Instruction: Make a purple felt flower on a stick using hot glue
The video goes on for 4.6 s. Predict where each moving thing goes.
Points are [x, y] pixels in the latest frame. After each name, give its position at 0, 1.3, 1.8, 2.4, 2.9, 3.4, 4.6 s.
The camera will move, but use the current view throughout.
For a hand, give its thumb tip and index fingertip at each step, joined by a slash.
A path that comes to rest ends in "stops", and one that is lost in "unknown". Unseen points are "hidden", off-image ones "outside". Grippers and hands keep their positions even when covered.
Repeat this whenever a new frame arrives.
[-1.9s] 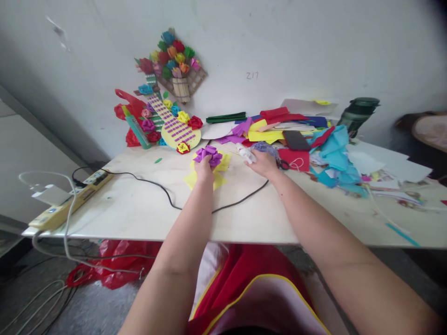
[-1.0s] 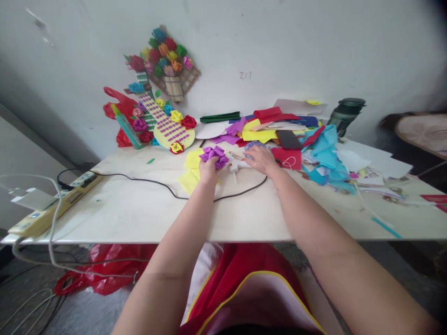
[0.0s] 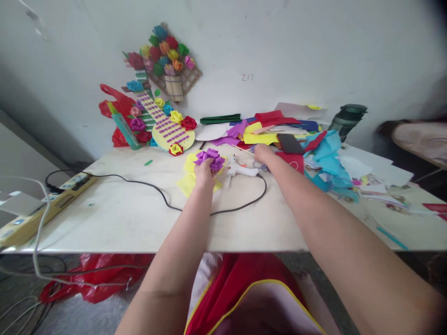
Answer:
purple felt flower: [210, 160] [209, 161] [209, 161] [210, 161] [216, 161] [216, 160] [223, 161]
thin wooden stick: hidden [226, 139] [235, 159] [232, 161] [233, 160] stops
left hand: [213, 159]/[210, 156] [214, 159]/[209, 157] [212, 159]/[208, 156] [213, 159]/[210, 155] [206, 154]/[210, 155] [206, 154]/[213, 154] [218, 153]/[223, 153]

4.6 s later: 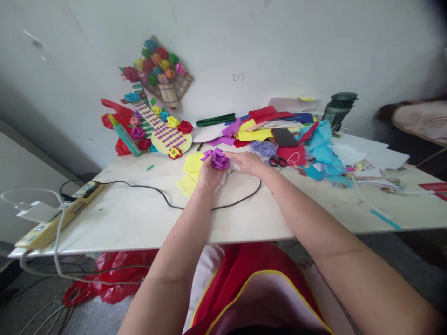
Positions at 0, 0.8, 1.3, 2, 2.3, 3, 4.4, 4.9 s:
purple felt flower: [218, 159] [219, 160] [222, 165] [225, 170] stops
left hand: [213, 153]/[217, 152] [208, 152]/[215, 153] [217, 156]/[217, 152] [222, 163]/[220, 162] [223, 163]/[223, 162] [226, 165]/[226, 165] [224, 163]/[220, 168] [226, 163]/[223, 168]
right hand: [234, 161]/[222, 152] [234, 159]/[224, 151] [234, 161]/[223, 155] [233, 163]/[226, 161] [233, 163]/[224, 158] [232, 164]/[222, 161] [230, 163]/[220, 159] [229, 162]/[225, 161]

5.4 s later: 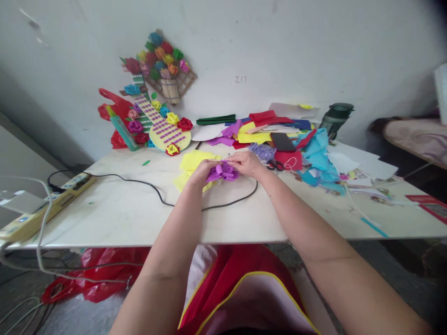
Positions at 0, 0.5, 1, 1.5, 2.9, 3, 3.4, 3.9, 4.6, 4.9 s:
purple felt flower: [223, 171] [223, 171] [224, 172] [224, 172] [223, 171] [222, 171] [221, 169] [222, 167] [216, 160] [211, 154]
thin wooden stick: [226, 161] [226, 160] [227, 161] [229, 161] [227, 161] [227, 161] [226, 161] [226, 160] [225, 151] [221, 141]
left hand: [223, 163]/[220, 167] [222, 163]/[220, 166] [223, 159]/[218, 167] [225, 163]/[221, 165] [219, 160]/[218, 162] [218, 159]/[217, 162] [219, 158]/[219, 162] [217, 156]/[218, 160] [211, 156]/[212, 158] [206, 153]/[207, 153]
right hand: [228, 162]/[223, 161] [227, 161]/[223, 161] [227, 162]/[225, 162] [230, 163]/[226, 163] [231, 162]/[225, 162] [232, 162]/[225, 162] [232, 161]/[224, 160] [232, 159]/[225, 161] [238, 153]/[234, 148] [236, 160]/[232, 160]

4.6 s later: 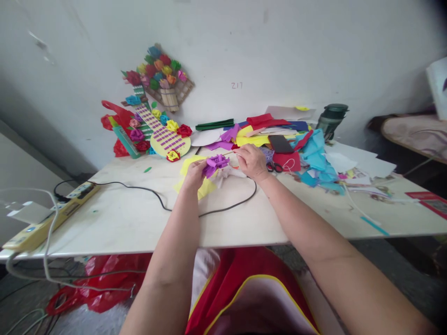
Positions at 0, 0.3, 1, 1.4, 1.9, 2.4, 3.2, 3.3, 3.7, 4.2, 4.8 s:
purple felt flower: [216, 165] [211, 159] [211, 159] [210, 156] [208, 157] [212, 161] [213, 164] [213, 164] [213, 164] [213, 164] [202, 157]
white hot glue gun: [233, 172] [233, 172] [233, 172] [226, 169] [244, 151] [236, 153] [234, 155] [234, 155] [234, 155] [234, 155] [238, 154]
thin wooden stick: [223, 155] [219, 146] [220, 146] [216, 144] [215, 144] [217, 147] [219, 150] [219, 150] [218, 150] [218, 150] [205, 146]
left hand: [210, 161]/[212, 162] [206, 158]/[207, 158] [207, 156]/[207, 155] [204, 153]/[205, 154] [201, 152]/[203, 154] [207, 154]/[208, 158] [209, 155]/[210, 156] [209, 155]/[210, 156] [208, 155]/[210, 156] [209, 155]/[210, 157] [196, 150]/[198, 154]
right hand: [237, 157]/[232, 152] [235, 164]/[231, 163] [238, 165]/[234, 159] [233, 175]/[231, 165] [242, 161]/[242, 161] [229, 164]/[237, 166] [228, 164]/[233, 166] [228, 165]/[232, 165] [228, 165]/[230, 161] [228, 165]/[228, 159] [233, 164]/[236, 160]

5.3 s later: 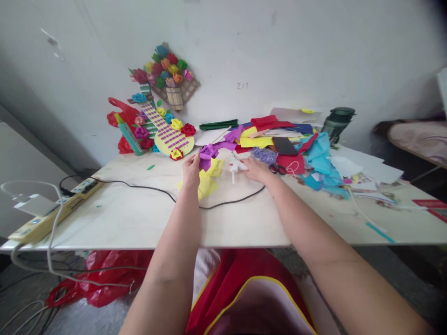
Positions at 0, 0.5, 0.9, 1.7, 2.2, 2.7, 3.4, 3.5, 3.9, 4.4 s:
purple felt flower: [207, 154] [220, 163] [225, 169] [222, 171] stops
thin wooden stick: [211, 145] [231, 153] [231, 161] [229, 163] [227, 164] [227, 163] [232, 165] stops
left hand: [201, 150]/[204, 152] [214, 157]/[215, 159] [220, 163]/[221, 166] [219, 161]/[219, 166] [222, 170]/[221, 167] [221, 169]/[220, 163] stops
right hand: [243, 170]/[239, 161] [244, 154]/[244, 145] [238, 164]/[235, 158] [234, 165]/[226, 163] [234, 166]/[226, 163] [234, 167]/[226, 162] [240, 166]/[238, 166] [240, 166]/[239, 166] stops

